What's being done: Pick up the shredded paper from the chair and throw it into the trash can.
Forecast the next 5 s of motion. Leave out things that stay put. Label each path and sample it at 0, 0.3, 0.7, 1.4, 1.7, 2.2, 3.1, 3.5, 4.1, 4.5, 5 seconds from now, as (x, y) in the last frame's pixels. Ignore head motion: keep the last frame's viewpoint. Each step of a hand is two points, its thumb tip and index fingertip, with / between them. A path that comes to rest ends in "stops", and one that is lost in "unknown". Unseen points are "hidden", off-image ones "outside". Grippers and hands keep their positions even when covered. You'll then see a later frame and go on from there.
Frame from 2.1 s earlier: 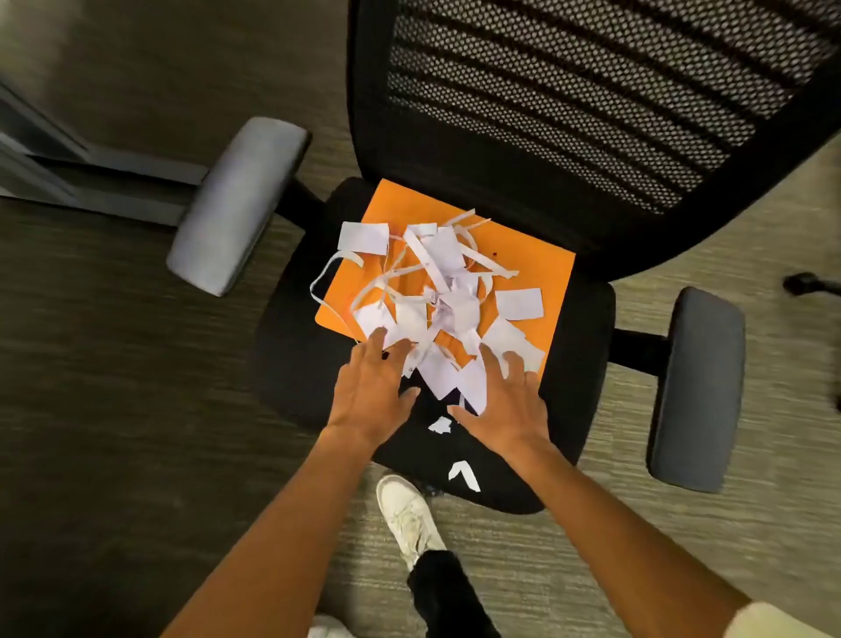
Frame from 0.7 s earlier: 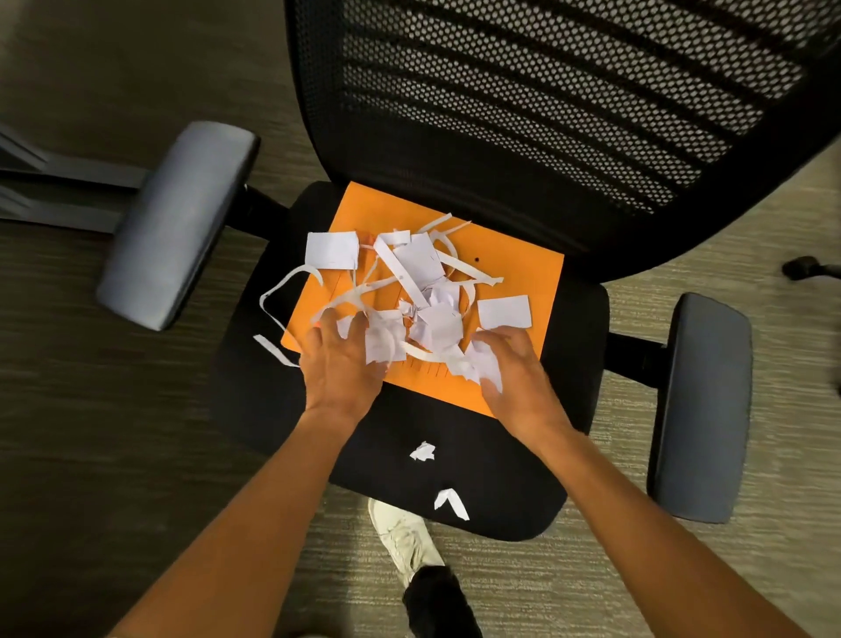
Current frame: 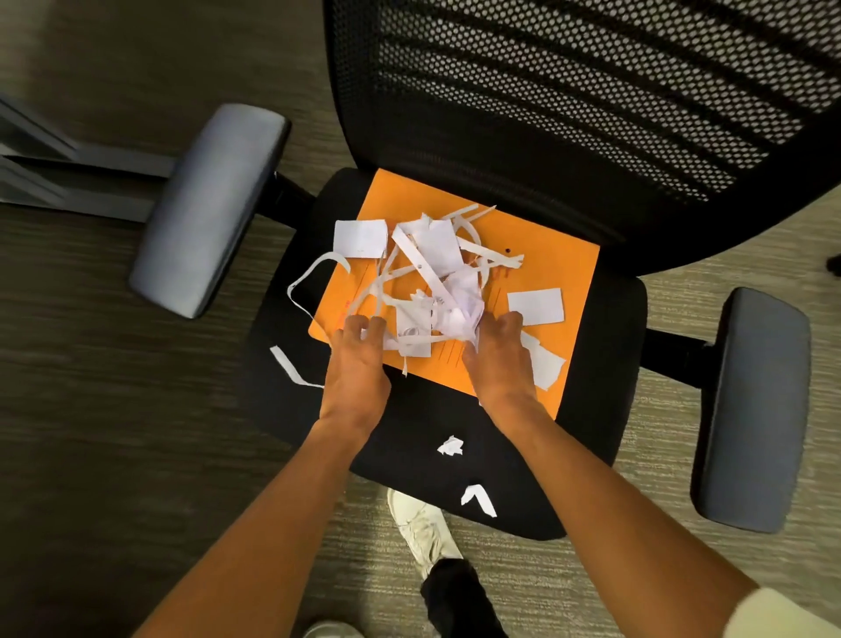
large bunch of shredded white paper: (452, 297) (451, 307) (484, 296) (454, 322) (347, 379) outside outside outside outside outside hidden
small bunch of curled paper scraps: (378, 338) (377, 348) (349, 358) (241, 409) (118, 506) outside outside outside hidden hidden hidden
left hand: (359, 372)/(382, 327) (355, 371)/(375, 342) (328, 380)/(346, 342) (237, 422)/(243, 402) (135, 509)/(136, 490) outside outside outside outside outside (270, 462)/(273, 448)
right hand: (469, 336)/(478, 317) (467, 347)/(472, 338) (494, 332)/(501, 326) (438, 370)/(445, 371) (315, 460)/(304, 470) outside outside outside outside outside/(91, 596) (377, 422)/(414, 369)

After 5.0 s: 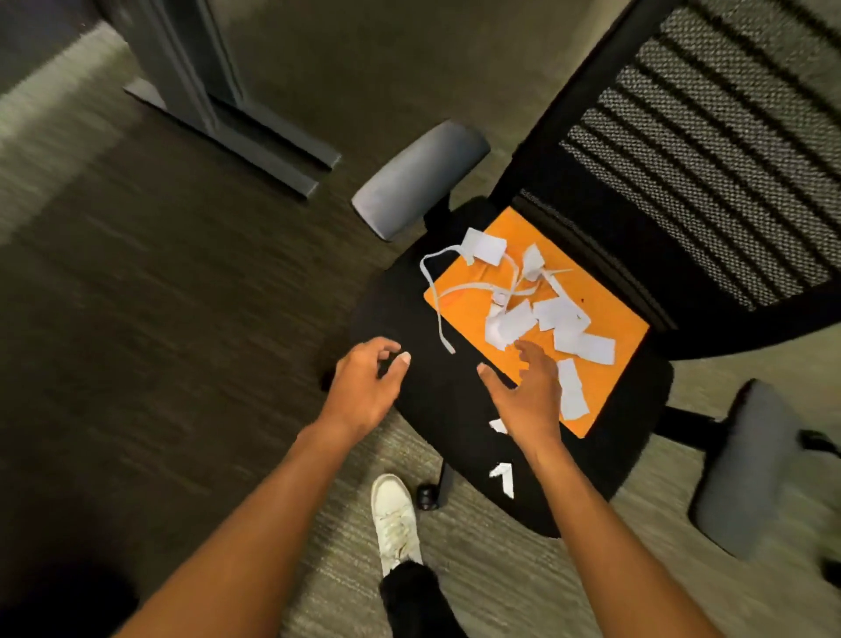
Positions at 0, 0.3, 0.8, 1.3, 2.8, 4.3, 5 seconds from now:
bunch of long white paper strips: (493, 300) (493, 300) (493, 300) (488, 295) (503, 299) (285, 398) outside
bunch of paper squares and crumpled bits: (569, 389) (569, 389) (569, 389) (569, 389) (537, 397) (348, 418) outside
left hand: (406, 357)/(401, 352) (476, 356)/(474, 343) (461, 319)/(454, 292) (441, 326)/(450, 309) (526, 327)/(507, 289) (272, 431)/(269, 435) outside
right hand: (482, 364)/(516, 341) (484, 441)/(517, 405) (528, 436)/(527, 425) (485, 489)/(500, 469) (537, 384)/(546, 382) (343, 407)/(350, 410) outside

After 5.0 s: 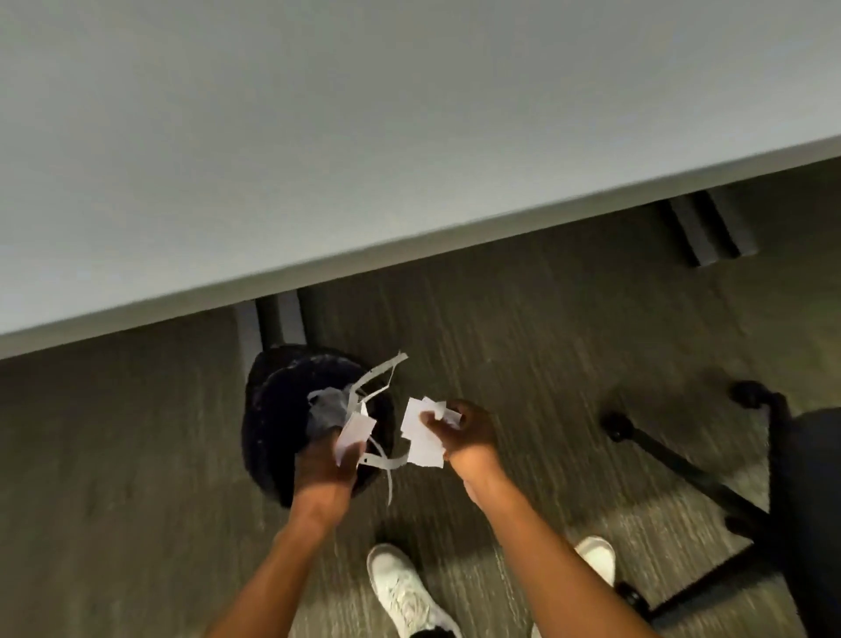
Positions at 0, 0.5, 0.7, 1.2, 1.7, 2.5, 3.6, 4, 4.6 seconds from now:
bunch of long white paper strips: (360, 418) (293, 422) (280, 416) (270, 409) stops
bunch of paper squares and crumpled bits: (427, 429) (314, 432) (314, 445) hidden hidden hidden hidden hidden hidden
left hand: (364, 432)/(350, 437) (276, 449)/(269, 441) (291, 455)/(263, 423) (369, 431)/(349, 406) (599, 428)/(578, 385) outside outside outside outside
right hand: (420, 418)/(428, 418) (299, 429)/(317, 416) (317, 441)/(335, 412) (420, 421)/(441, 398) (722, 441)/(749, 423) outside outside outside outside

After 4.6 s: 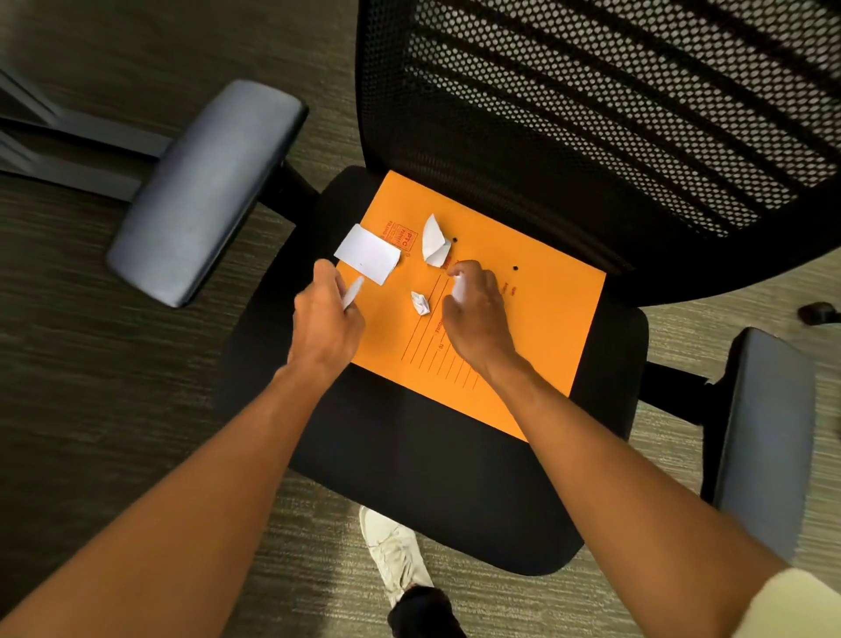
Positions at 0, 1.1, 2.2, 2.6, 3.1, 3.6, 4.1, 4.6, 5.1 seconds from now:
pair of white paper slips: (368, 254) (347, 262) (106, 516) outside outside outside hidden hidden hidden
handful of torn white paper pieces: (457, 287) (429, 241) (323, 372) (163, 523) outside outside outside stops
left hand: (349, 305)/(344, 291) (333, 259)/(326, 251) (72, 533)/(72, 512) outside outside outside outside outside outside
right hand: (447, 293)/(453, 266) (421, 225)/(444, 227) (239, 406)/(235, 408) outside outside outside outside outside (120, 586)/(204, 523)

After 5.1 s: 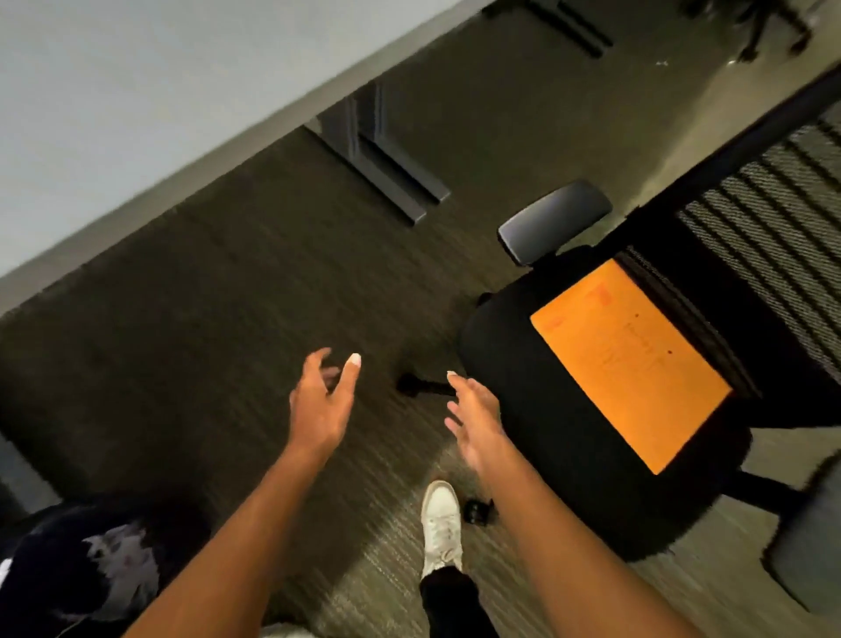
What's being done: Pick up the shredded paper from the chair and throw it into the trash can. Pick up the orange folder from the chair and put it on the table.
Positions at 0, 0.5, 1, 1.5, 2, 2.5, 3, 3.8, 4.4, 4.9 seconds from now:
orange folder: (632, 362) (632, 362) (632, 362) (628, 356) (647, 349) (623, 374) (507, 299) hidden hidden hidden
left hand: (355, 357)/(333, 351) (577, 315)/(553, 304) (582, 329)/(563, 303) (577, 322)/(563, 301) (588, 299)/(575, 286) (549, 308)/(518, 282) (339, 292)/(348, 316) unknown
right hand: (446, 374)/(465, 379) (601, 399)/(595, 416) (615, 397)/(611, 400) (615, 383)/(610, 390) (652, 378)/(653, 379) (719, 407)/(705, 392) (693, 265)/(639, 254) unknown

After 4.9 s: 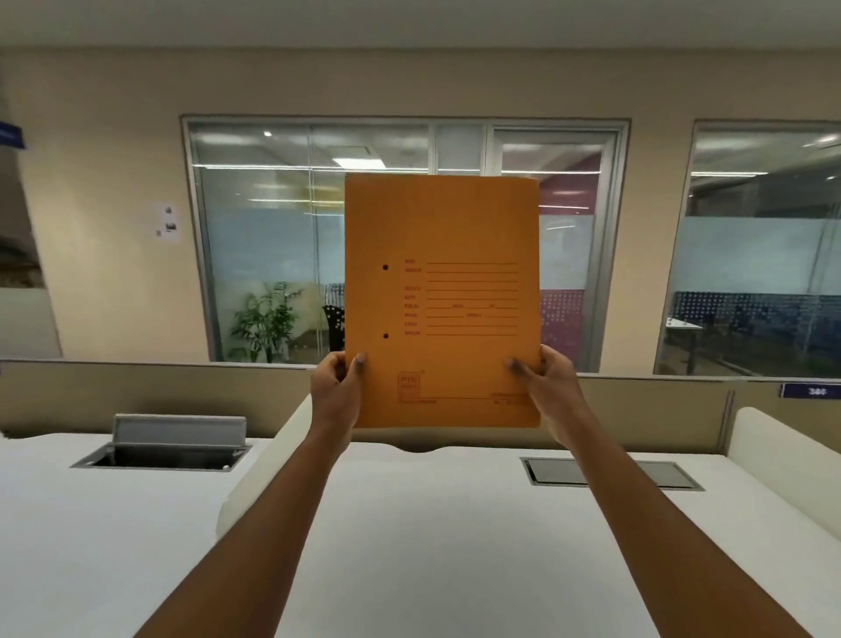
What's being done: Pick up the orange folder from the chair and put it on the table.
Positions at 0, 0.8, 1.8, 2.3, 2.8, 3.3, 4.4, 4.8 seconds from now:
orange folder: (443, 301) (368, 360) (361, 454) (354, 464) (348, 471) stops
left hand: (359, 352)/(363, 358) (306, 384)/(307, 379) (319, 469)/(316, 467) (311, 483)/(316, 480) (316, 502)/(309, 503) (340, 476)/(324, 472) (372, 549)/(347, 516) outside
right hand: (506, 351)/(512, 342) (410, 389)/(422, 387) (390, 472)/(394, 474) (382, 483)/(390, 484) (378, 494)/(388, 488) (383, 471)/(399, 465) (443, 547)/(470, 526) outside

